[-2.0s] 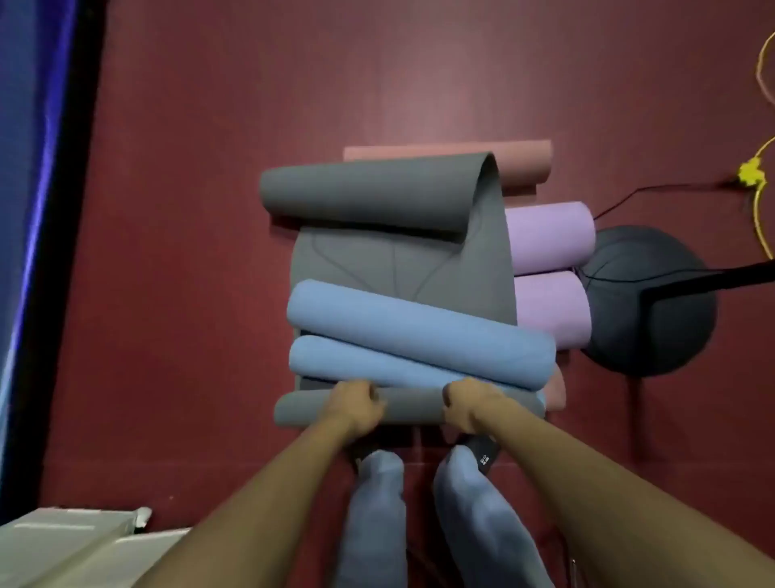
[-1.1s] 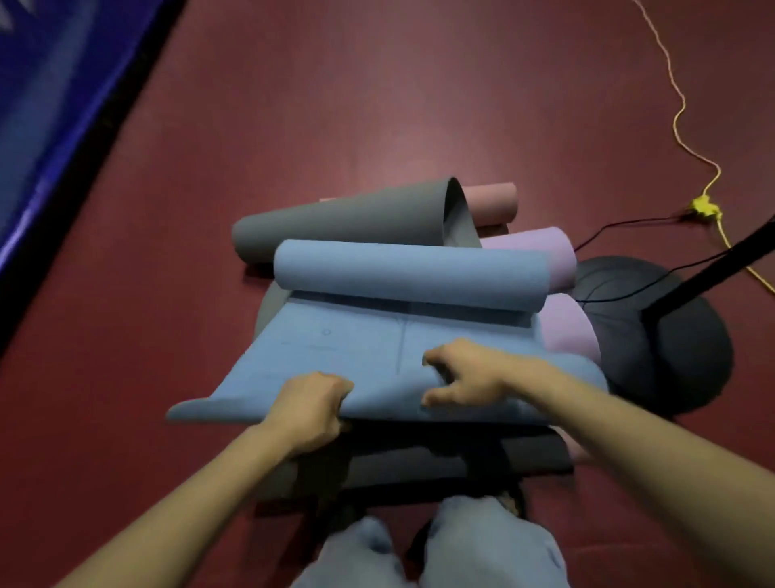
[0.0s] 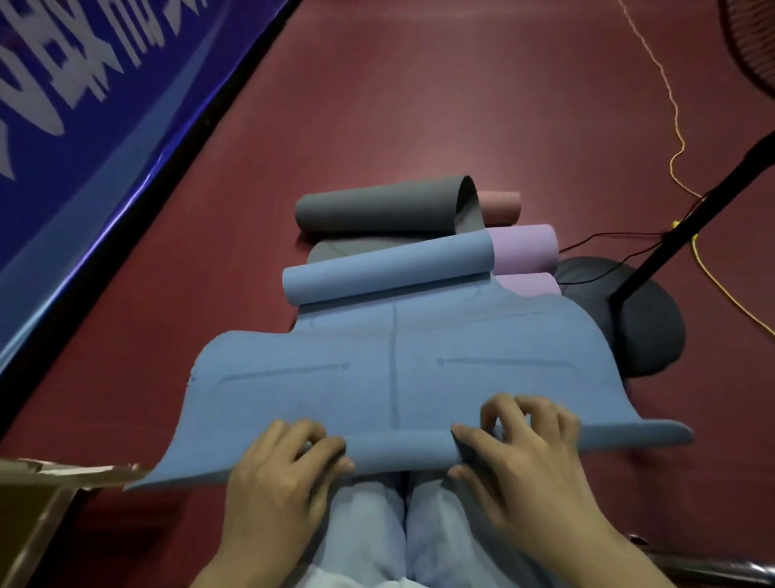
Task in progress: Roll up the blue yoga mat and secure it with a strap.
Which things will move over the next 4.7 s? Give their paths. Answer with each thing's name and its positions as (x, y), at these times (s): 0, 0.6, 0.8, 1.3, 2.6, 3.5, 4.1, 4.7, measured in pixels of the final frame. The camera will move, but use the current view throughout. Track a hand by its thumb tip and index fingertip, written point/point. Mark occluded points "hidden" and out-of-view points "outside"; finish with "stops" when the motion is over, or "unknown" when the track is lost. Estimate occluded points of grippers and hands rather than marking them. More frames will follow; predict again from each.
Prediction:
blue yoga mat: (394, 364) (395, 365) (398, 350) (395, 344) (397, 346) (396, 334) (397, 326) (396, 325)
left hand: (350, 451)/(335, 443) (354, 464)/(336, 452) (351, 436)/(333, 448) (348, 430)/(329, 435) (354, 404)/(335, 408) (362, 386)/(335, 400) (359, 388)/(345, 362) (383, 384)/(354, 356)
right hand: (457, 472)/(462, 441) (462, 437)/(464, 441) (458, 416)/(466, 430) (445, 438)/(464, 423) (459, 426)/(473, 423) (438, 403)/(458, 390) (435, 351)/(451, 354) (434, 357)/(455, 352)

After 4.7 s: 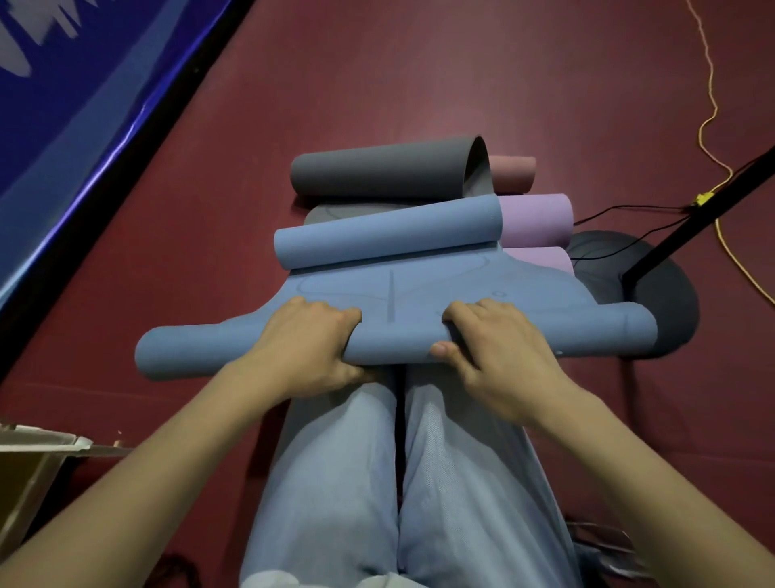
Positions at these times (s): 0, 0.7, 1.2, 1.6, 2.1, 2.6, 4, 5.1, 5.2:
blue yoga mat: (394, 303) (392, 335) (389, 322) (392, 315) (391, 308) (393, 318) (389, 321) (386, 310) (385, 307)
left hand: (376, 369)/(345, 337) (372, 406)/(351, 376) (364, 366)/(356, 369) (359, 352)/(334, 357) (367, 388)/(343, 334) (353, 398)/(348, 363) (365, 397)/(358, 360) (383, 369)/(361, 318) (376, 359)/(359, 317)
right hand: (436, 342)/(460, 336) (440, 381)/(449, 374) (426, 385)/(450, 366) (430, 367)/(447, 355) (433, 331)/(444, 337) (418, 399)/(455, 353) (426, 414)/(425, 363) (425, 375)/(419, 330) (426, 360)/(417, 323)

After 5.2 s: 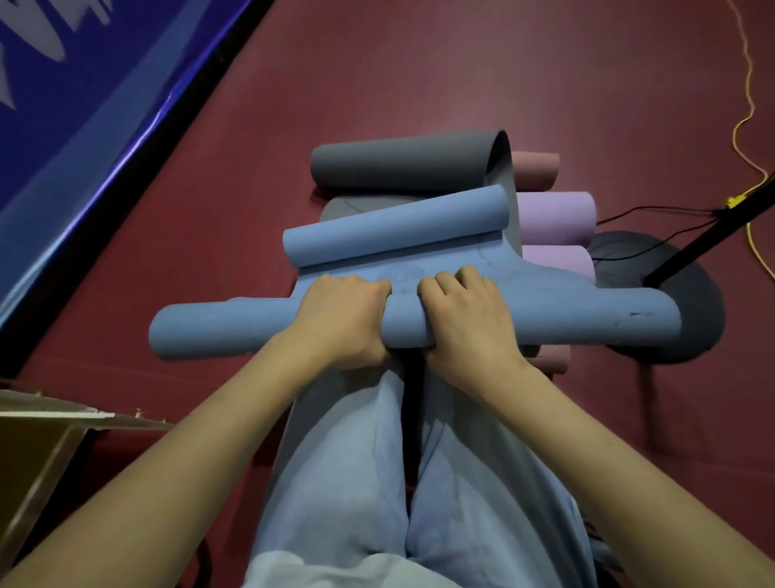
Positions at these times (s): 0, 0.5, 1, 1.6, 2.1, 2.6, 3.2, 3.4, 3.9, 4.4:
blue yoga mat: (406, 293) (412, 341) (409, 326) (408, 300) (402, 305) (397, 304) (407, 327) (402, 322) (402, 313) (405, 304)
left hand: (394, 345)/(380, 302) (381, 447)/(381, 413) (375, 425)/(374, 362) (418, 407)/(402, 316) (420, 345)/(378, 315) (413, 386)/(367, 320) (371, 435)/(368, 389) (383, 419)/(367, 373) (353, 405)/(368, 348) (391, 373)/(383, 334)
right hand: (444, 348)/(437, 310) (467, 458)/(446, 411) (436, 406)/(423, 365) (405, 411)/(419, 321) (388, 383)/(419, 305) (413, 377)/(411, 313) (433, 429)/(441, 374) (417, 418)/(424, 356) (410, 417)/(424, 347) (434, 380)/(430, 334)

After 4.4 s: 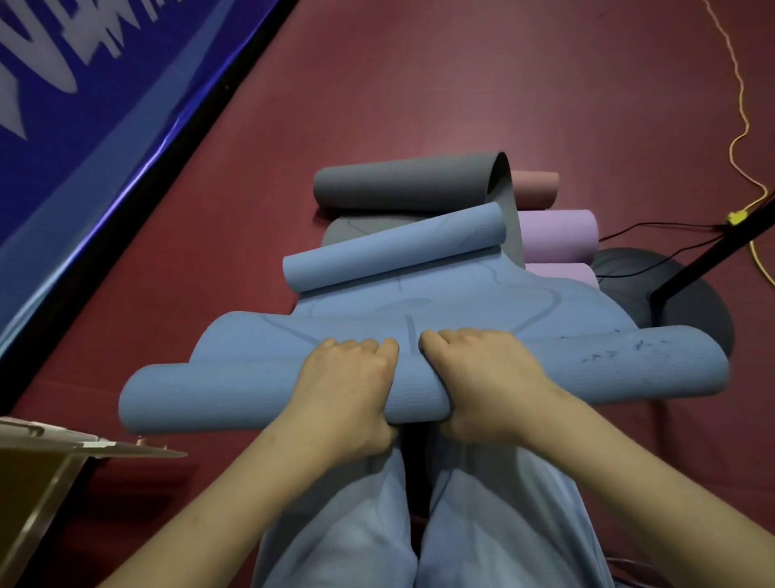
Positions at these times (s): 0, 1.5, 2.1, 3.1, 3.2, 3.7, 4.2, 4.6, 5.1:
blue yoga mat: (412, 333) (408, 315) (417, 304) (411, 348) (411, 344) (415, 343) (414, 340) (414, 330) (415, 325)
left hand: (398, 405)/(389, 365) (408, 360)/(385, 317) (390, 360)/(380, 314) (390, 439)/(390, 381) (389, 444)/(397, 371) (399, 422)/(395, 347) (401, 405)/(392, 334) (404, 391)/(390, 336) (394, 394)/(385, 325)
right hand: (443, 412)/(438, 364) (442, 376)/(420, 323) (452, 360)/(445, 300) (459, 443)/(445, 373) (460, 448)/(441, 374) (444, 414)/(438, 358) (450, 397)/(444, 347) (446, 401)/(443, 339) (454, 389)/(440, 317)

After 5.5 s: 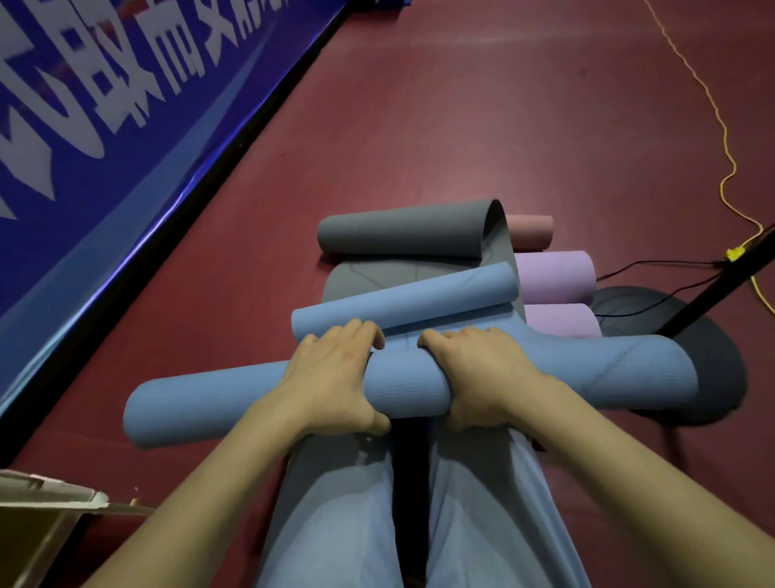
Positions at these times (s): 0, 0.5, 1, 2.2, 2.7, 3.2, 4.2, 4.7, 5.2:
blue yoga mat: (406, 367) (412, 357) (413, 362) (416, 408) (421, 390) (419, 380) (434, 365) (422, 435) (425, 457)
left hand: (387, 424)/(379, 353) (398, 433)/(372, 364) (377, 411)/(367, 370) (394, 477)/(394, 391) (389, 461)/(385, 394) (394, 452)/(395, 360) (396, 426)/(410, 361) (382, 554)/(406, 454) (390, 565)/(405, 462)
right hand: (451, 414)/(431, 354) (449, 414)/(427, 351) (444, 407)/(437, 352) (453, 488)/(419, 400) (467, 468)/(451, 370) (478, 439)/(445, 363) (468, 417)/(460, 352) (465, 521)/(462, 451) (471, 572)/(456, 477)

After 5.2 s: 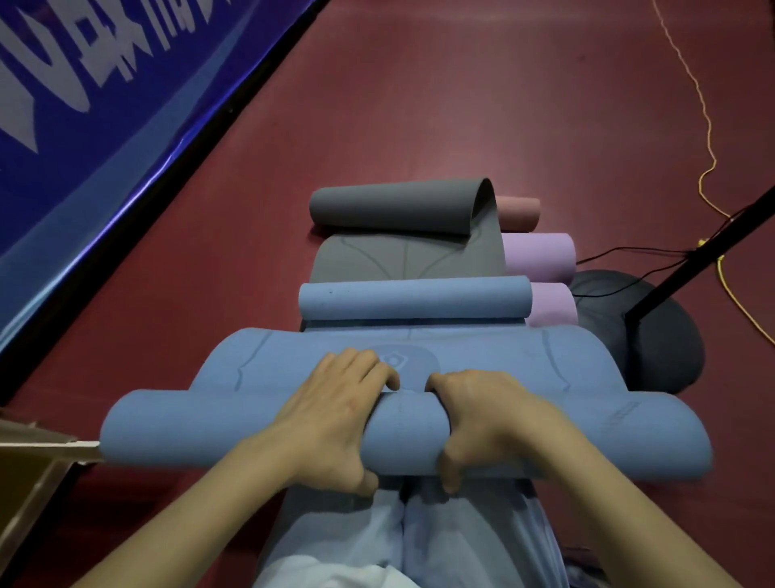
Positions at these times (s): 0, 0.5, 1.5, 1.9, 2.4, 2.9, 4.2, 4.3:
blue yoga mat: (409, 394) (410, 377) (408, 349) (401, 359) (419, 389) (409, 401) (408, 359) (405, 355)
left hand: (375, 481)/(391, 398) (392, 475)/(381, 383) (398, 425)/(392, 357) (393, 440)/(381, 340) (381, 468)/(371, 394) (387, 481)/(385, 406) (396, 358)/(385, 334) (396, 352)/(388, 333)
right hand: (445, 486)/(437, 413) (420, 443)/(419, 366) (383, 395)/(427, 347) (431, 433)/(424, 348) (459, 469)/(444, 393) (449, 480)/(451, 386) (419, 429)/(433, 343) (412, 418)/(429, 339)

